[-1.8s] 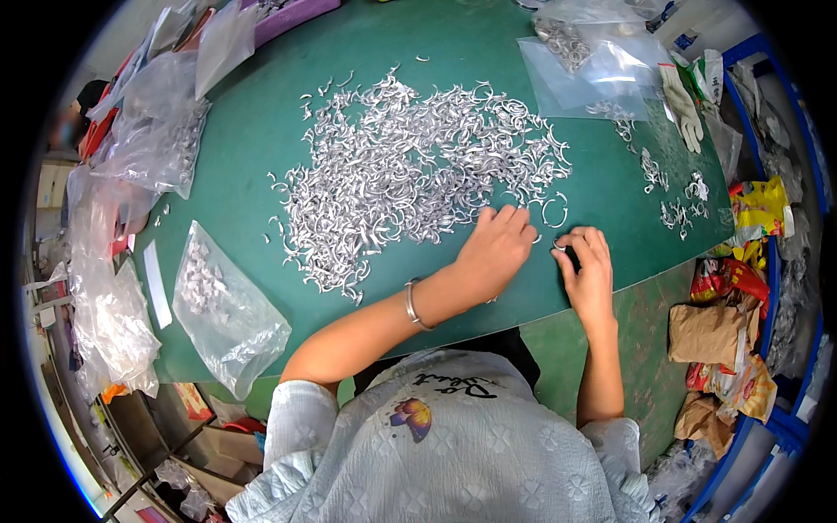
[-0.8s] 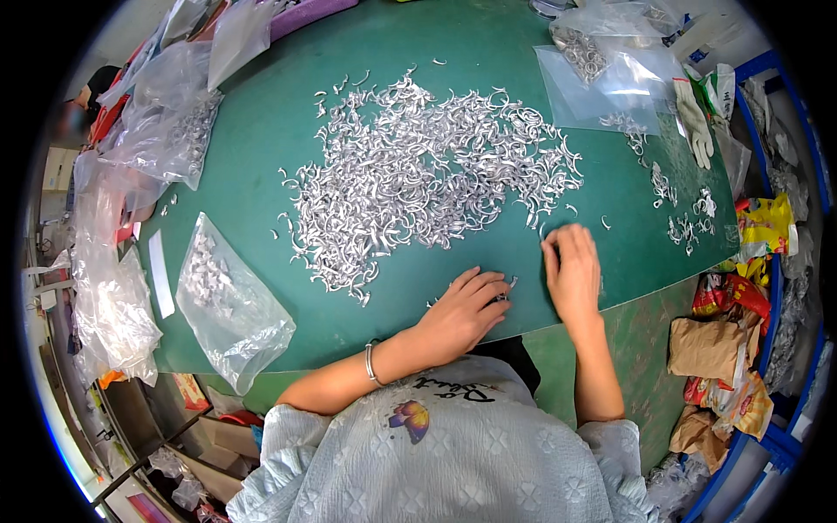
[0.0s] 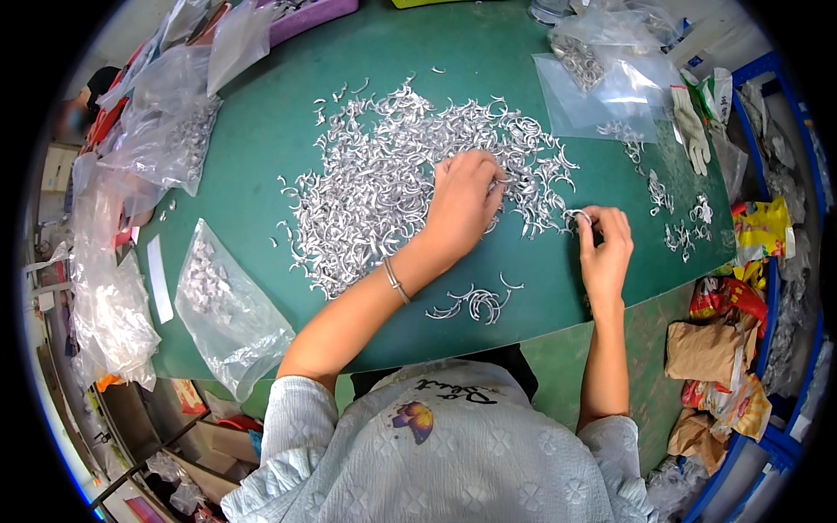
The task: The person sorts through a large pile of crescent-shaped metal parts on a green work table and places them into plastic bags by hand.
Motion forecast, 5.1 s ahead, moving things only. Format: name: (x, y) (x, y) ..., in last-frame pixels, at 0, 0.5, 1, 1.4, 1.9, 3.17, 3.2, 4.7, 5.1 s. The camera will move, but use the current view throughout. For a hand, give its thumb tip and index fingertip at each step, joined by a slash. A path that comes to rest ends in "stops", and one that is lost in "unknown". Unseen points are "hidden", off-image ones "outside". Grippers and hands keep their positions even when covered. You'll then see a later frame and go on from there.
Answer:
left hand: (496, 188)/(500, 177) (486, 242)/(486, 234) (482, 278)/(488, 266) (476, 173)/(480, 163) (475, 235)/(479, 224) (468, 299)/(482, 278) (466, 295)/(480, 274) (471, 192)/(474, 177) (454, 178)/(462, 164)
right hand: (579, 219)/(583, 216) (537, 257)/(536, 249) (573, 186)/(580, 184) (535, 246)/(540, 243) (550, 214)/(553, 209) (547, 221)/(551, 213) (548, 226)/(553, 217) (542, 204)/(545, 194) (512, 188)/(516, 169)

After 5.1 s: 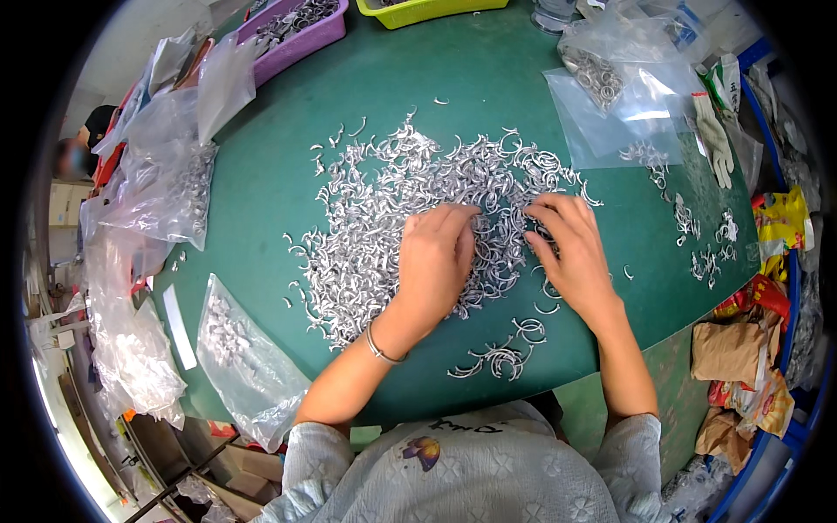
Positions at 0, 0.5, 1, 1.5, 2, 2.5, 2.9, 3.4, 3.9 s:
left hand: (468, 231)/(476, 217) (499, 332)/(510, 319) (510, 366)/(534, 346) (486, 242)/(490, 226) (521, 296)/(524, 279) (496, 337)/(506, 327) (505, 349)/(526, 329) (516, 352)/(534, 332) (522, 338)/(540, 310)
right hand: (531, 235)/(534, 215) (525, 233)/(529, 224) (558, 294)/(560, 293) (546, 249)/(552, 245) (544, 299)/(548, 292) (559, 247)/(563, 238) (577, 251)/(577, 248) (584, 266)/(584, 262) (555, 319)/(558, 314)

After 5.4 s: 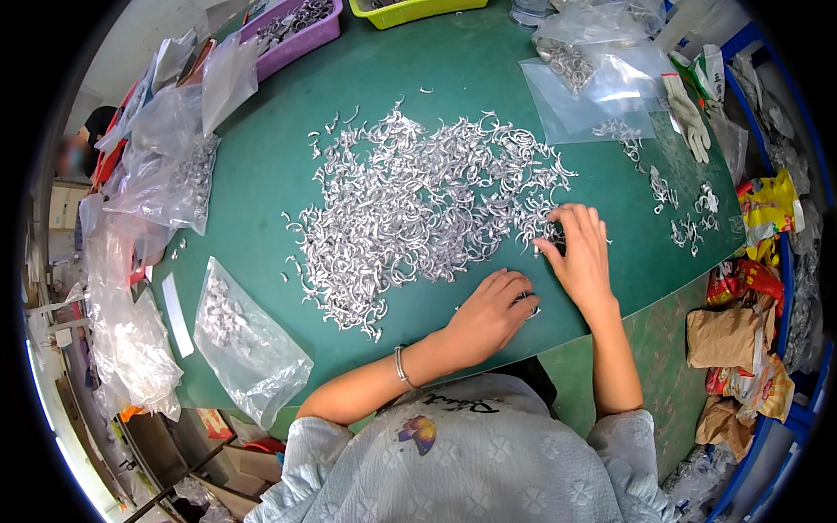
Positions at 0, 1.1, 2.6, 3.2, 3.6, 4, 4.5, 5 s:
left hand: (521, 318)/(535, 301) (501, 311)/(517, 289) (518, 330)/(536, 310) (523, 328)/(541, 303) (522, 319)/(535, 290) (521, 320)/(540, 291) (514, 333)/(536, 315) (497, 305)/(509, 281)
right hand: (549, 235)/(556, 224) (560, 263)/(561, 257) (577, 212)/(582, 210) (587, 196)/(589, 191) (570, 253)/(574, 248) (557, 206)/(562, 205) (555, 243)/(563, 240) (549, 288)/(550, 275)

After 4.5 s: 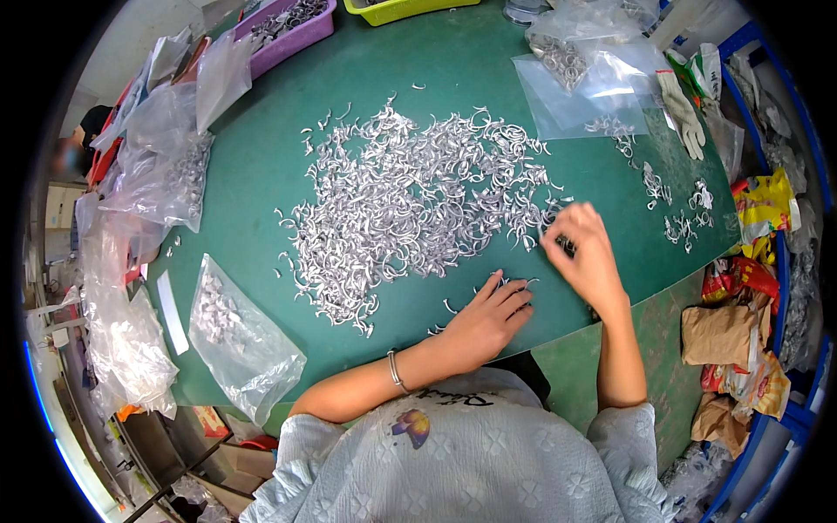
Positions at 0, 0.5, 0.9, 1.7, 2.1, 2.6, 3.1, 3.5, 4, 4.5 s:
empty clear plastic bag: (596, 92) (596, 92) (596, 92) (596, 92) (596, 92) (618, 82) (587, 196) (425, 225) (369, 186) (392, 166)
left hand: (507, 329)/(529, 311) (489, 300)/(502, 276) (474, 402)/(492, 393) (486, 336)/(513, 347) (484, 358)/(500, 354) (470, 388)/(486, 373) (449, 338)/(461, 307) (425, 337)/(414, 280) (304, 283)/(298, 266) (337, 244)/(340, 233)
right hand: (548, 238)/(556, 236) (543, 284)/(544, 271) (521, 301)/(515, 279) (507, 328)/(510, 289) (610, 180)/(625, 159) (638, 80)/(638, 87) (605, 181)/(605, 187) (421, 334)/(438, 331) (441, 253)/(450, 258) (438, 221)/(437, 220)

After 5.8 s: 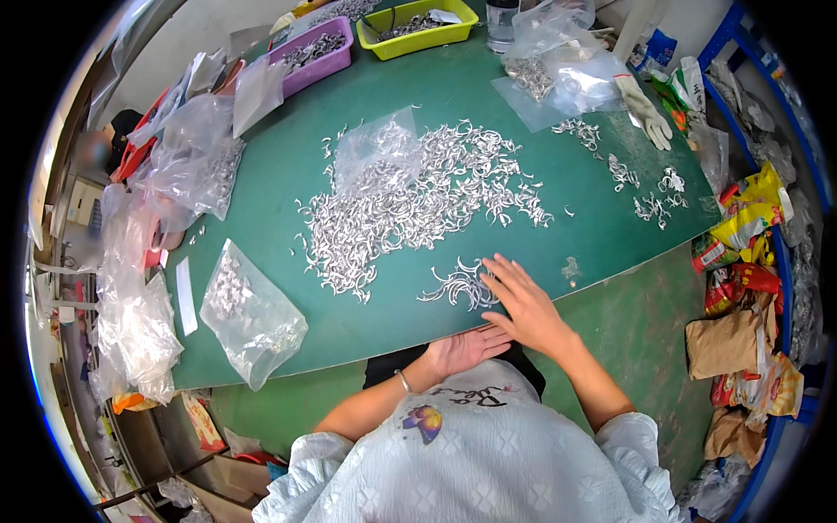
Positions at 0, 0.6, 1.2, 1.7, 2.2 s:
small bunch of crescent metal parts: (462, 284) (455, 308) (449, 332) (448, 347) (449, 354)
left hand: (469, 309)/(506, 319) (464, 312)/(498, 317) (453, 320)/(479, 321) (458, 324)/(481, 325) (452, 327)/(478, 331)
right hand: (487, 316)/(485, 278) (488, 360)/(481, 348) (456, 335)/(453, 302) (467, 362)/(466, 344) (459, 370)/(449, 346)

